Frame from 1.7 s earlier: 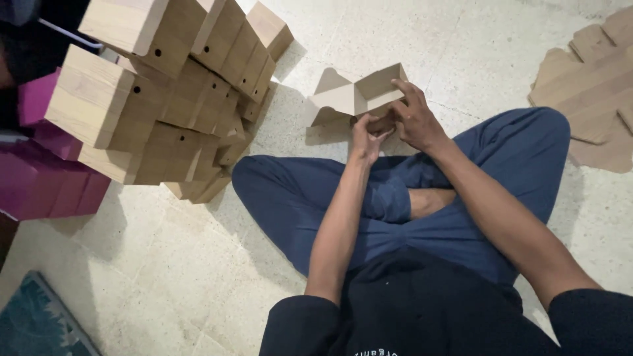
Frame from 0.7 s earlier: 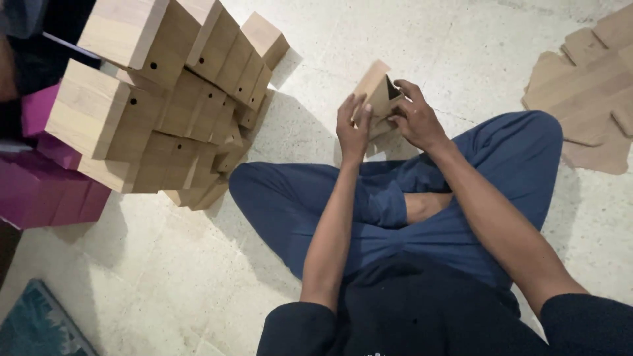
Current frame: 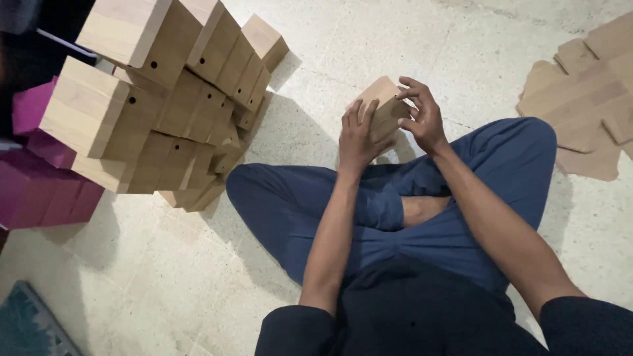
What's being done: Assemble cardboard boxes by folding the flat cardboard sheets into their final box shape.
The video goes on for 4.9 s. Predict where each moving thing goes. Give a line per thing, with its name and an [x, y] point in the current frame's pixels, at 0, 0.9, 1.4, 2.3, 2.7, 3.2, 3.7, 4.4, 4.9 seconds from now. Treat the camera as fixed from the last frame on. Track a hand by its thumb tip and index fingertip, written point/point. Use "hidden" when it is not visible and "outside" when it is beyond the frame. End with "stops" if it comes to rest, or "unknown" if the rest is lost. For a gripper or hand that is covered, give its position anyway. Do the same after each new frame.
small wood-patterned cardboard box: [382, 108] [401, 97] [395, 108] [388, 118] [391, 118] [393, 121] [393, 123] [388, 112] [391, 107]
left hand: [393, 144]/[377, 101] [392, 130]/[385, 112] [392, 131]/[386, 108] [388, 134]/[375, 111] [390, 133]/[378, 116] [396, 135]/[384, 123] [396, 138]/[383, 122] [398, 130]/[375, 102] [401, 132]/[341, 79]
right hand: [397, 122]/[400, 98] [406, 124]/[414, 77] [403, 126]/[402, 87] [398, 142]/[391, 98] [389, 112]/[395, 100] [392, 112]/[398, 98] [394, 121]/[392, 104] [387, 146]/[395, 92] [398, 137]/[410, 92]

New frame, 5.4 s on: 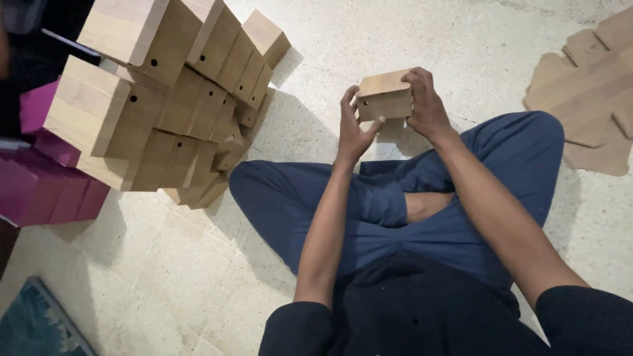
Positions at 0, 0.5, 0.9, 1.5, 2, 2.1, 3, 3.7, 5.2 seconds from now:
small wood-patterned cardboard box: [386, 96] [389, 87] [356, 59] [272, 21] [264, 33] [265, 30] [275, 48] stops
die-cut cardboard sheet: [586, 91] [586, 91] [586, 91] [586, 91] [586, 91] [586, 91] [586, 91] outside [577, 125]
left hand: [386, 119]/[357, 87] [368, 119]/[365, 112] [351, 91]/[337, 79] [305, 43]/[268, 50] [288, 26]/[261, 61] [291, 28]/[263, 62] [352, 87]/[323, 65] [418, 152]/[420, 151] [367, 157]/[379, 108]
right hand: [395, 109]/[404, 80] [406, 100]/[422, 81] [369, 75]/[385, 66] [306, 32]/[304, 17] [289, 41]/[289, 23] [286, 49]/[291, 17] [327, 35]/[327, 15] [566, 139]/[574, 119] unknown

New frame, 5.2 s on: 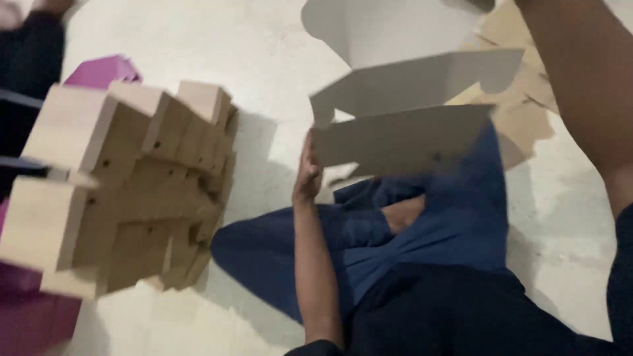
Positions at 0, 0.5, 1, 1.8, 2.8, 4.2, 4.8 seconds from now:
die-cut cardboard sheet: [405, 89] [298, 125] [306, 123] [311, 113] [315, 103] [321, 89] [322, 105]
die-cut cardboard sheet with oval logo: [509, 64] [509, 64] [479, 78] [480, 68] stops
left hand: [313, 171]/[314, 126] [300, 149]/[292, 149] [342, 169]/[329, 141] [337, 174]/[328, 135] [323, 141]/[313, 135] [333, 158]/[333, 136] [334, 150]/[320, 129]

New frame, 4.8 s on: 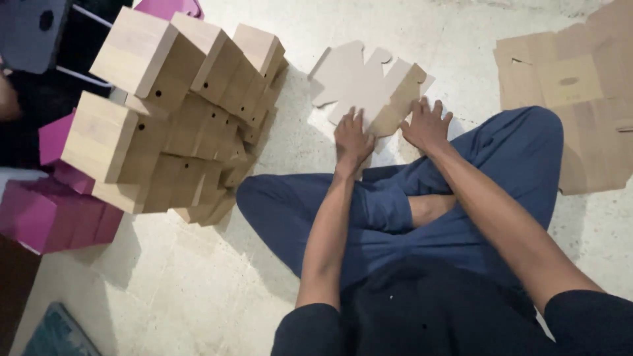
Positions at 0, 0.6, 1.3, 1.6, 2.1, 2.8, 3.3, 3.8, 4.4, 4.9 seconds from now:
die-cut cardboard sheet: [368, 89] [374, 94] [376, 99] [368, 101] [365, 102] [356, 104] [355, 103] [356, 104] [361, 101] [368, 96]
left hand: [371, 136]/[361, 110] [388, 136]/[390, 118] [398, 145]/[407, 126] [402, 142]/[406, 122] [399, 140]/[399, 120] [391, 145]/[405, 118] [386, 144]/[403, 119] [381, 146]/[397, 122] [361, 141]/[366, 122] [352, 135]/[364, 108]
right hand: [405, 125]/[414, 107] [393, 106]/[437, 84] [425, 115]/[422, 82] [420, 145]/[403, 109] [425, 142]/[395, 112] [414, 111]/[422, 111] [416, 113]/[421, 111] [432, 107]/[427, 108] [395, 119]/[395, 107] [395, 140]/[378, 114]

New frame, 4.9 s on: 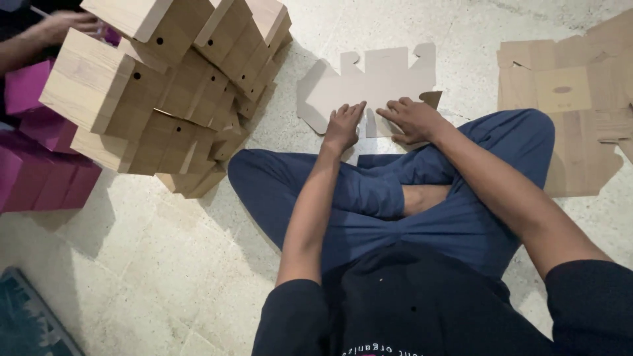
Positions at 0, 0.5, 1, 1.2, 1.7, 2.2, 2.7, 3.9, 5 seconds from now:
die-cut cardboard sheet: [371, 91] [371, 93] [370, 90] [369, 91] [371, 88] [371, 91] [376, 90] [395, 91] [396, 87]
left hand: [349, 130]/[364, 103] [371, 134]/[367, 101] [373, 116]/[360, 95] [375, 114]/[358, 93] [382, 114]/[356, 94] [382, 116]/[354, 92] [340, 131]/[348, 111] [358, 142]/[367, 108] [375, 138]/[376, 121]
right hand: [393, 139]/[379, 111] [393, 135]/[377, 113] [388, 111]/[390, 106] [390, 137]/[382, 130] [400, 142]/[388, 126] [409, 140]/[407, 127] [410, 133]/[411, 112] [389, 112]/[399, 97] [393, 149]/[389, 119]

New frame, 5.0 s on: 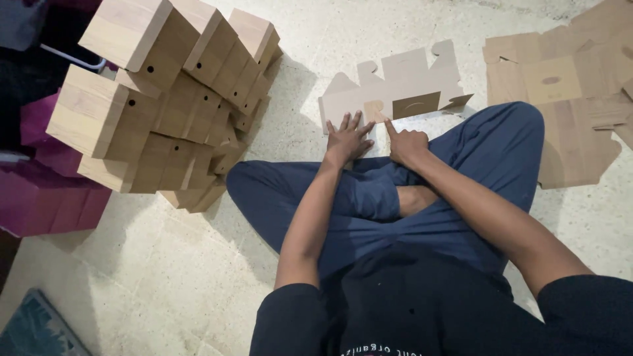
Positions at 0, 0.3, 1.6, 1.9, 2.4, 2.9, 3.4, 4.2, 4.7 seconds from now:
die-cut cardboard sheet: [392, 89] [392, 89] [406, 69] [403, 76] [407, 76] [368, 79] [363, 77] [362, 78] [366, 83]
left hand: [374, 141]/[374, 124] [373, 139]/[371, 125] [366, 146]/[378, 125] [379, 151]/[375, 133] [379, 151]/[375, 130] [386, 153]/[391, 127] [369, 149]/[368, 125] [370, 134]/[368, 124] [361, 138]/[363, 121]
right hand: [394, 150]/[388, 121] [394, 151]/[390, 120] [393, 151]/[382, 124] [395, 150]/[379, 124] [394, 143]/[388, 115] [395, 130]/[393, 100] [384, 140]/[365, 126] [391, 130]/[398, 125] [381, 136]/[389, 122]

